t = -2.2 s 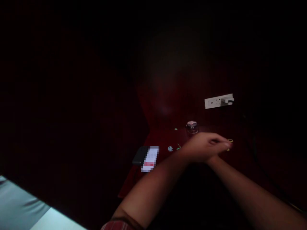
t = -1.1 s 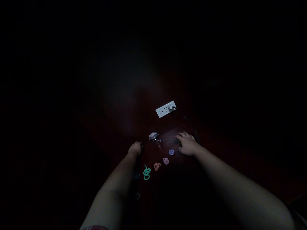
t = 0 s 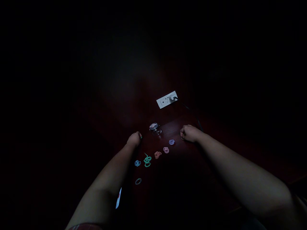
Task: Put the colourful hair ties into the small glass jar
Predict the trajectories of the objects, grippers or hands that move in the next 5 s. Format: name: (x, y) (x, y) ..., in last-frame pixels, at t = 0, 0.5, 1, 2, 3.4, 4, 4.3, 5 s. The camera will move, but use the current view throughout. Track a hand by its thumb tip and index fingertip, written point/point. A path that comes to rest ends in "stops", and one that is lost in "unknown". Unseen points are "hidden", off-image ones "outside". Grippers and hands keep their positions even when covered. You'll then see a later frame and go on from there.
green hair tie: hidden (138, 133) (140, 155) (157, 161) (155, 158) (156, 160) stops
left hand: (140, 138)/(141, 137) (136, 132)/(137, 132) (138, 155)/(138, 154) (155, 157)/(155, 156) (155, 158)/(155, 155) (155, 158)/(157, 156) stops
right hand: (184, 137)/(182, 138) (182, 137)/(181, 138) (183, 130)/(182, 131) (154, 155)/(160, 162) (155, 161)/(158, 157) (155, 162)/(158, 159) (156, 156)/(160, 157) (156, 155)/(166, 160)

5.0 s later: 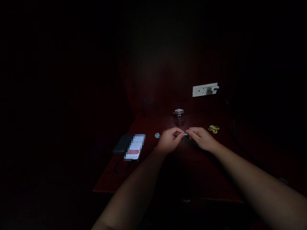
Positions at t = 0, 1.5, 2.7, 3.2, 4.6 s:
right hand: (186, 131)/(192, 139) (184, 136)/(183, 134) stops

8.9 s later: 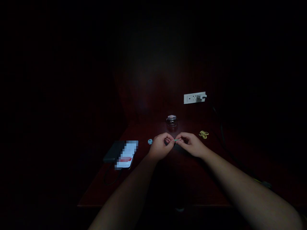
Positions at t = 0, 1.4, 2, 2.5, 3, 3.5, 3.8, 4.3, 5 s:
right hand: (175, 142)/(176, 142) (177, 140)/(177, 142) (177, 138)/(177, 142) (177, 139)/(178, 142) (177, 139)/(178, 143) (178, 137)/(179, 141) (177, 139)/(178, 142) (177, 138)/(180, 143) (178, 136)/(181, 142)

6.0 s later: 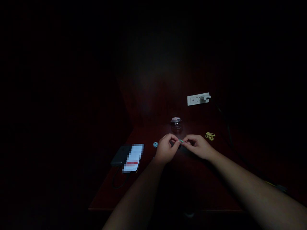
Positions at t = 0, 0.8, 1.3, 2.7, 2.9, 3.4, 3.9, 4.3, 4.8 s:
left hand: (180, 141)/(179, 142) (182, 144)/(183, 143) (182, 146)/(182, 146) (186, 149)/(184, 152) (185, 148)/(186, 151) (182, 143)/(181, 142) (183, 143)/(180, 143) (182, 145)/(182, 139) (182, 144)/(182, 140)

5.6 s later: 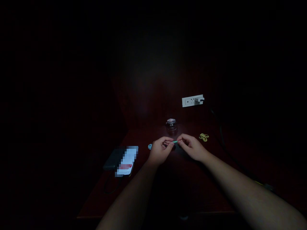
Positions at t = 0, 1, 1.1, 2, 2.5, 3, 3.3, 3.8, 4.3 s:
green hair tie: (175, 142) (176, 142) (175, 142) (176, 143) (175, 144) (175, 144) (176, 147) stops
left hand: (174, 143)/(174, 141) (174, 143)/(174, 143) (174, 143)/(174, 143) (175, 145)/(176, 145) (174, 144)/(174, 144) (176, 146)/(175, 146) (175, 149)/(174, 148) (174, 151)/(174, 152) (173, 151)/(173, 151)
right hand: (178, 141)/(177, 144) (177, 142)/(177, 145) (177, 142)/(177, 145) (177, 142)/(178, 144) (176, 146)/(178, 147) (176, 144)/(177, 145) (178, 147)/(178, 149) stops

